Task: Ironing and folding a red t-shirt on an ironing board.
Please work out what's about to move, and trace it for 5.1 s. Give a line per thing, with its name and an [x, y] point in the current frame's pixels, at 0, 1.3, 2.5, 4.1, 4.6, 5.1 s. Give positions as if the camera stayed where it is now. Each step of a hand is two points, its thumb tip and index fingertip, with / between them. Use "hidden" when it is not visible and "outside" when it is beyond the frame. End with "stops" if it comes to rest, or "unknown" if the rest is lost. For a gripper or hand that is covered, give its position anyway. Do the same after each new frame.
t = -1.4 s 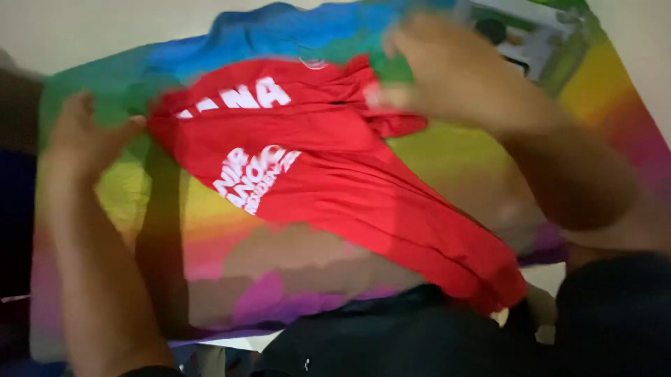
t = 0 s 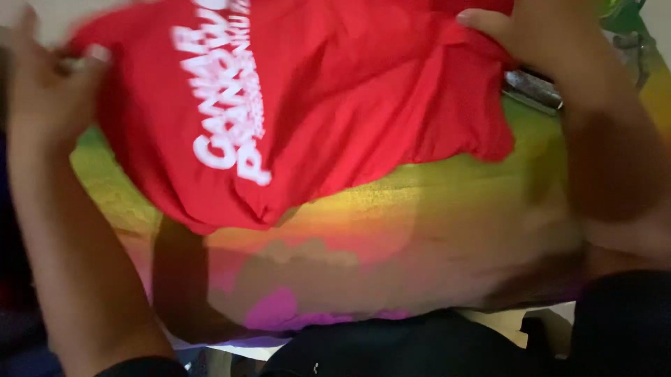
red t-shirt with white lettering: [309, 99] [309, 88] [350, 140] [348, 167] [346, 151] [338, 151]
yellow-green spray bottle: [613, 8] [613, 8] [613, 8] [613, 8] [537, 57] [491, 87]
left hand: [100, 54]/[39, 27] [155, 114]/[132, 148] [161, 113]/[152, 133] [164, 100]/[128, 88] [154, 102]/[128, 63] [158, 118]/[147, 113]

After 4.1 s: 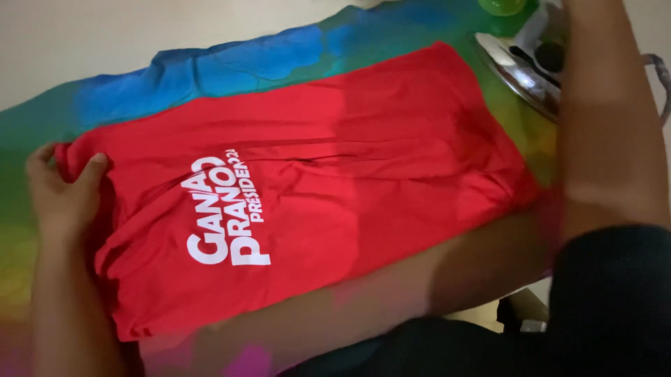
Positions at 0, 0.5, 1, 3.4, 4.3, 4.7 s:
red t-shirt with white lettering: [309, 194] [309, 180] [306, 178] [306, 176] [310, 186] [296, 190]
yellow-green spray bottle: [503, 5] [459, 49] [373, 135] [576, 143] outside [502, 20]
left hand: [100, 156]/[55, 147] [87, 160]/[50, 123] [94, 177]/[81, 171] [48, 164]/[62, 164] [66, 170]/[73, 196] [54, 169]/[58, 195]

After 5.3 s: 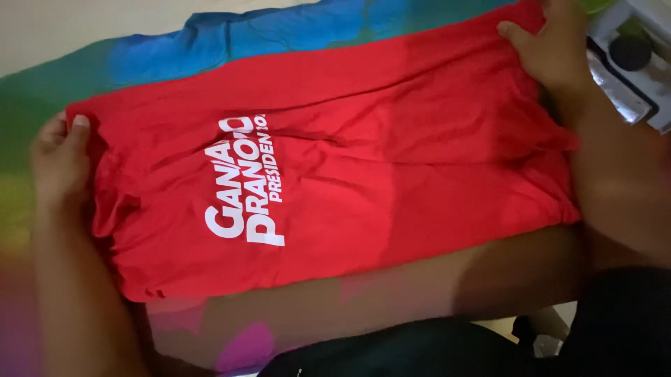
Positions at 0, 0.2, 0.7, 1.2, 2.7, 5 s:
red t-shirt with white lettering: [325, 162] [329, 159] [335, 159] [347, 194] [340, 188] [341, 207]
left hand: [83, 118]/[95, 121] [88, 126]/[92, 125] [93, 155]/[86, 194] [94, 194]/[58, 232] [134, 118]/[140, 138] [128, 243]/[120, 276]
right hand: [501, 25]/outside [502, 56]/[533, 29] [544, 57]/[537, 69] [528, 114]/[542, 109] [232, 107]/[254, 106] unknown

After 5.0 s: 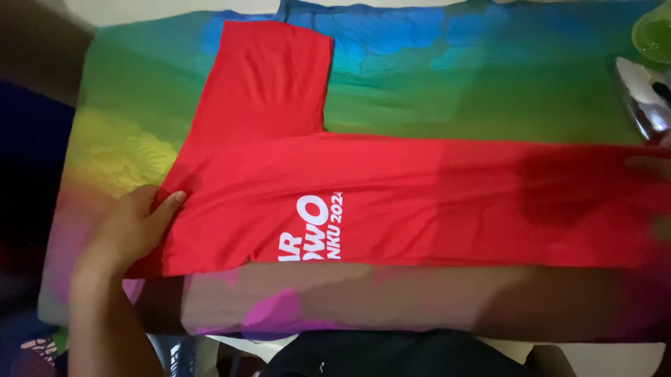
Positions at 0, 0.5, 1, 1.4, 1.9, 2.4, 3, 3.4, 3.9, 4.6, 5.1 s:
red t-shirt with white lettering: [383, 199] [391, 208] [384, 205] [390, 198] [409, 211] [407, 215] [410, 212] [380, 203] stops
grey clothes iron: [647, 99] [647, 99] outside [572, 94] [560, 69] [560, 69] [560, 69] [504, 70] [368, 84] [235, 109] [227, 100]
left hand: [183, 192]/[170, 221] [245, 150]/[232, 134] [343, 109]/[318, 67] [237, 37]/[249, 25] [239, 2]/[227, 35] [246, 10]/[247, 7] outside [231, 42]/[205, 75] [278, 147]/[204, 99] [282, 149]/[179, 106] [269, 148]/[189, 116]

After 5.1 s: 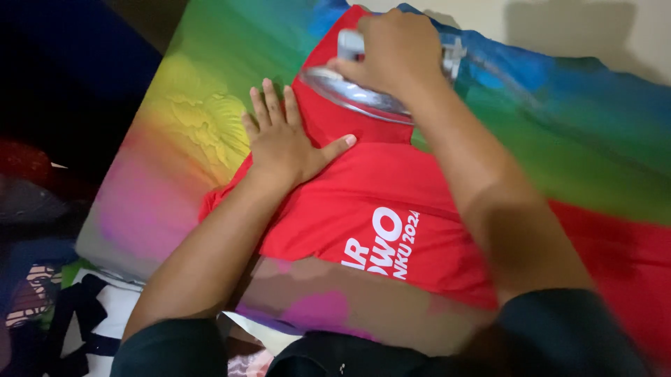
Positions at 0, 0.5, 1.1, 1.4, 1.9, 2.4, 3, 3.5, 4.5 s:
grey clothes iron: [367, 84] [380, 64] [431, 59] [455, 60] [402, 107] [379, 94] [372, 104] [385, 61] [503, 71]
left hand: [355, 139]/[284, 86] [353, 140]/[268, 93] [352, 142]/[321, 74] [354, 142]/[327, 87] [356, 157]/[300, 55] [313, 148]/[295, 76] [314, 166]/[273, 67] stops
right hand: [326, 64]/[366, 45] [336, 35]/[376, 22] [397, 7]/[440, 23] [420, 14]/[469, 26] [370, 117]/[395, 79] [332, 87]/[375, 67] [328, 107]/[353, 73] [336, 26]/[373, 5] [458, 21]/[501, 27]

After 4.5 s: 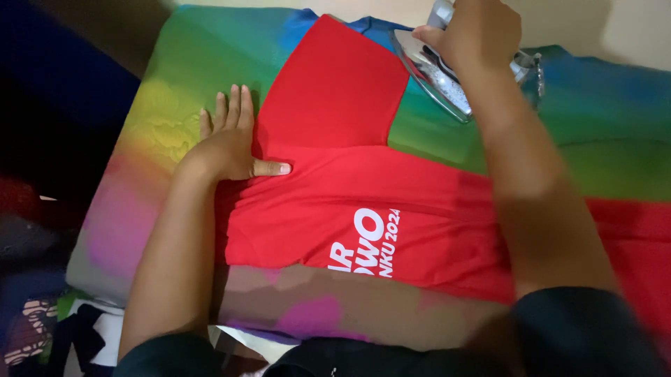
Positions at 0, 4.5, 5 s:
grey clothes iron: [449, 71] outside outside
left hand: [289, 174]/[244, 89] [259, 112]/[248, 111] [244, 103]/[246, 109]
right hand: [415, 28]/[456, 30] outside outside

